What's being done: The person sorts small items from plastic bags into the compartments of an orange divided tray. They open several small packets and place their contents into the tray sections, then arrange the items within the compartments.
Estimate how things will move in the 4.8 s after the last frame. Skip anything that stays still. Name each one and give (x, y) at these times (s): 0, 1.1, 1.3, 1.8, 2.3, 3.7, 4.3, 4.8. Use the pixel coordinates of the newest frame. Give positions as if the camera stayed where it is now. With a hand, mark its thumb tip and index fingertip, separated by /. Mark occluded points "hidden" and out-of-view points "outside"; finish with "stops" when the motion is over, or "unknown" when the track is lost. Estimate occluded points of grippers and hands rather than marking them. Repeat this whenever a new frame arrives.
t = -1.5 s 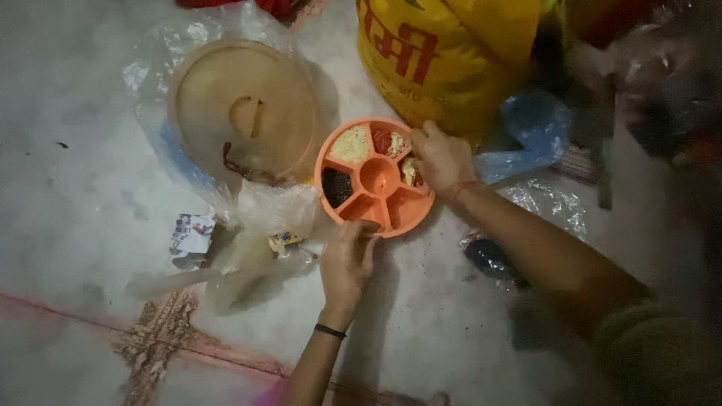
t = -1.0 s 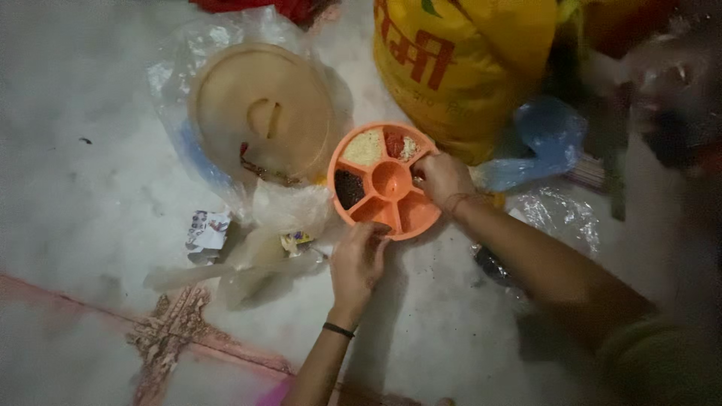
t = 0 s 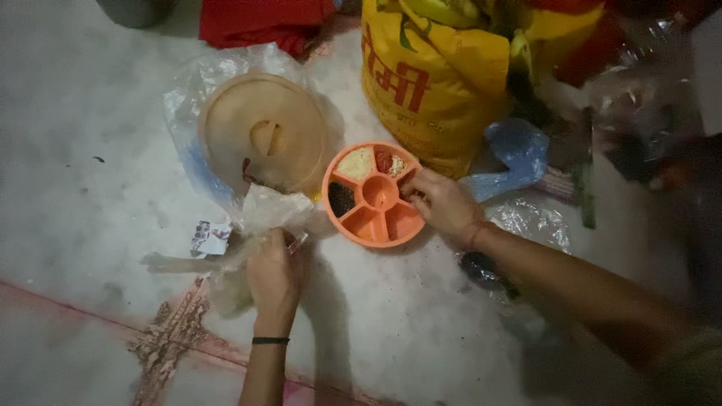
crumpled whitish plastic bag: (276, 211) (276, 211) (276, 211) (276, 211) (276, 211) (271, 211) (263, 230) (285, 260)
left hand: (302, 246)/(290, 239) (361, 246)/(350, 229) (358, 245)/(349, 231) (354, 243)/(349, 229) (340, 232)/(334, 215) (314, 254)/(309, 250) (279, 246)/(268, 255) (373, 249)/(377, 233)
right hand: (413, 200)/(407, 193) (416, 200)/(419, 183) (418, 202)/(414, 194) (423, 202)/(409, 181) (421, 199)/(412, 191) (388, 272)/(379, 268) (383, 272)/(377, 272) (418, 237)/(415, 234)

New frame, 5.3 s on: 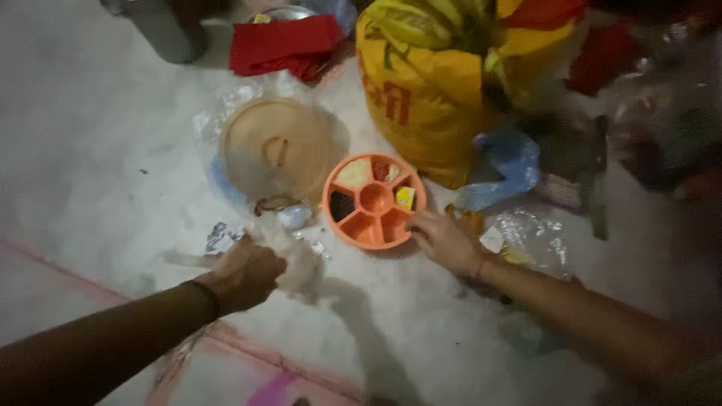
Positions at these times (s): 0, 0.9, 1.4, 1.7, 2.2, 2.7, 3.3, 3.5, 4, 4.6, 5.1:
small pink packet: hidden hidden (576, 270) (576, 270) (576, 270) (576, 270) (576, 270) (556, 267) (506, 260) (440, 251) (399, 257)
blue plastic bag: (508, 167) (508, 167) (508, 167) (508, 167) (498, 145) (499, 162) stops
clear bag with yellow and black packets: (521, 250) (519, 251) (471, 267) (486, 268) (486, 268) (486, 268) (479, 266) (477, 266) (471, 262) (464, 263) (464, 263)
left hand: (274, 281)/(272, 274) (323, 317)/(362, 273) (341, 284)/(366, 259) (345, 278)/(368, 253) (361, 279)/(382, 254) (418, 288)/(432, 262) (440, 316)/(473, 310) (442, 316)/(470, 309) (439, 314)/(467, 301) (430, 268)/(421, 260) (398, 267)/(394, 271)
right hand: (413, 233)/(411, 227) (540, 242)/(579, 215) (500, 259)/(504, 239) (501, 226)/(509, 206) (500, 176)/(500, 166) (516, 211)/(518, 211) (542, 319)/(531, 287) (569, 299)/(555, 270) (557, 277)/(557, 274) (451, 250)/(446, 245) (420, 243)/(419, 237)

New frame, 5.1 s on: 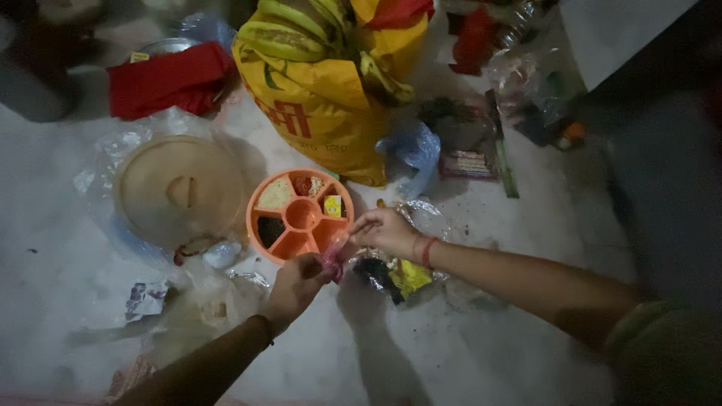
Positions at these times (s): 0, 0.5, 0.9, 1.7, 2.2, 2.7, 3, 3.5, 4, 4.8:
small yellow box: (333, 205) (333, 205) (329, 202) (329, 203) (346, 240) (367, 284) (358, 273) hidden hidden hidden
small pink packet: (333, 259) (317, 235) (325, 249) (318, 255) (317, 270) (323, 270) (327, 303) (360, 258) (331, 206) (331, 202)
left hand: (334, 270)/(332, 274) (318, 250)/(309, 243) (320, 261)/(313, 255) (317, 268)/(306, 263) (312, 282)/(303, 277) (325, 283)/(314, 273) (328, 294)/(329, 295) (299, 306)/(314, 279) (304, 262)/(310, 226) (314, 242)/(321, 208)
right hand: (352, 241)/(352, 236) (341, 211)/(335, 195) (334, 206)/(332, 189) (323, 208)/(333, 200) (338, 243)/(349, 253) (332, 274)/(337, 273) (336, 288)/(334, 283) (363, 252)/(363, 251) (337, 199)/(339, 195) (334, 191)/(337, 186)

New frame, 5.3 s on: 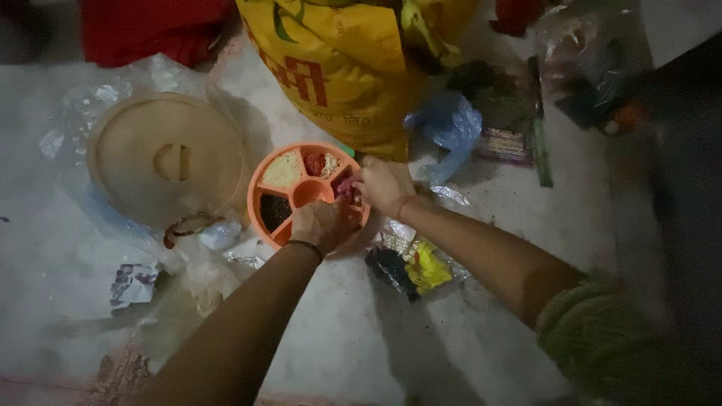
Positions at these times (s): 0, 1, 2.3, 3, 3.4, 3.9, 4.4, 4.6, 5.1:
small yellow box: hidden hidden (465, 224) (437, 242) (419, 254) (418, 266) (418, 271) (413, 284) (409, 287)
clear packet of beige powder: hidden (566, 297) (420, 221) (364, 250) (360, 250) (371, 275) (376, 284) (369, 301) (369, 305)
left hand: (344, 221)/(336, 207) (345, 272)/(344, 232) (367, 242)/(368, 247) (368, 264)/(363, 238) (365, 271)/(364, 244) (340, 252)/(341, 245) (289, 305)/(310, 291) (317, 307)/(318, 279) (329, 291)/(328, 289)
right hand: (356, 187)/(353, 183) (560, 272)/(567, 251) (443, 221)/(432, 207) (405, 247)/(386, 237) (381, 261)/(384, 233) (386, 274)/(384, 249) (390, 284)/(388, 262) (384, 298)/(372, 267) (378, 301)/(370, 272)

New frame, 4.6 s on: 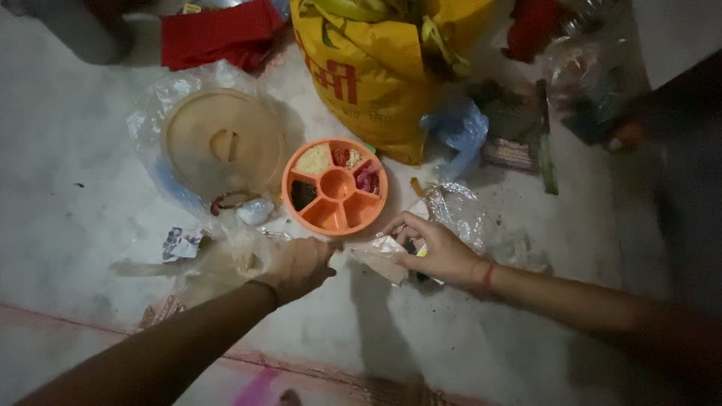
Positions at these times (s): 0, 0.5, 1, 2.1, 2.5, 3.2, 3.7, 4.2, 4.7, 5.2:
small yellow box: (421, 250) (417, 254) (423, 270) (420, 281) (422, 255) hidden hidden hidden hidden (413, 220)
clear packet of beige powder: (381, 261) (381, 271) (383, 271) (374, 255) (391, 232) (372, 174) (364, 174) (358, 209) (357, 205) (371, 199)
left hand: (334, 276)/(337, 252) (346, 262)/(345, 261) (345, 287)/(349, 256) (357, 259)/(364, 254) (362, 256)/(354, 239) (351, 222)/(347, 196) (333, 208)/(328, 176) (351, 199)/(342, 199) (345, 195)/(348, 191) (357, 204)/(359, 191)
right hand: (395, 260)/(385, 236) (390, 264)/(383, 241) (392, 269)/(384, 245) (378, 263)/(377, 245) (389, 232)/(385, 221) (363, 173)/(381, 169) (363, 177)/(373, 172) (371, 215)/(363, 208) (372, 215)/(366, 194) (381, 200)/(376, 187)

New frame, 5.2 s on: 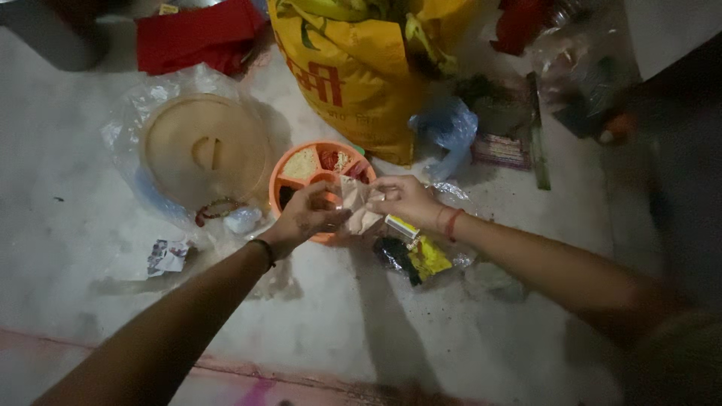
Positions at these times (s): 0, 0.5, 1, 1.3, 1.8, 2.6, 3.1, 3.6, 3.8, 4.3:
small yellow box: (403, 227) (404, 223) (401, 231) (391, 197) (379, 192) (361, 173) (362, 177) (358, 176) (358, 179) hidden
clear packet of beige powder: (359, 208) (358, 213) (363, 216) (361, 181) (358, 176) (357, 190) (358, 191) (359, 192) (359, 192) (357, 183)
left hand: (345, 214)/(346, 200) (330, 191)/(342, 199) (359, 223)/(346, 215) (362, 187)/(345, 181) (338, 180)/(345, 164) (353, 185)/(344, 161) (341, 185)/(349, 162) (343, 186)/(349, 166) (337, 185)/(348, 166) (343, 177)/(349, 170)
right hand: (369, 207)/(364, 194) (378, 201)/(364, 197) (373, 205)/(375, 196) (365, 177)/(374, 169) (363, 171)/(363, 164) (360, 170)/(361, 160) (364, 176)/(361, 161) (363, 184)/(360, 170) (361, 186)/(363, 174) (370, 179)/(365, 176)

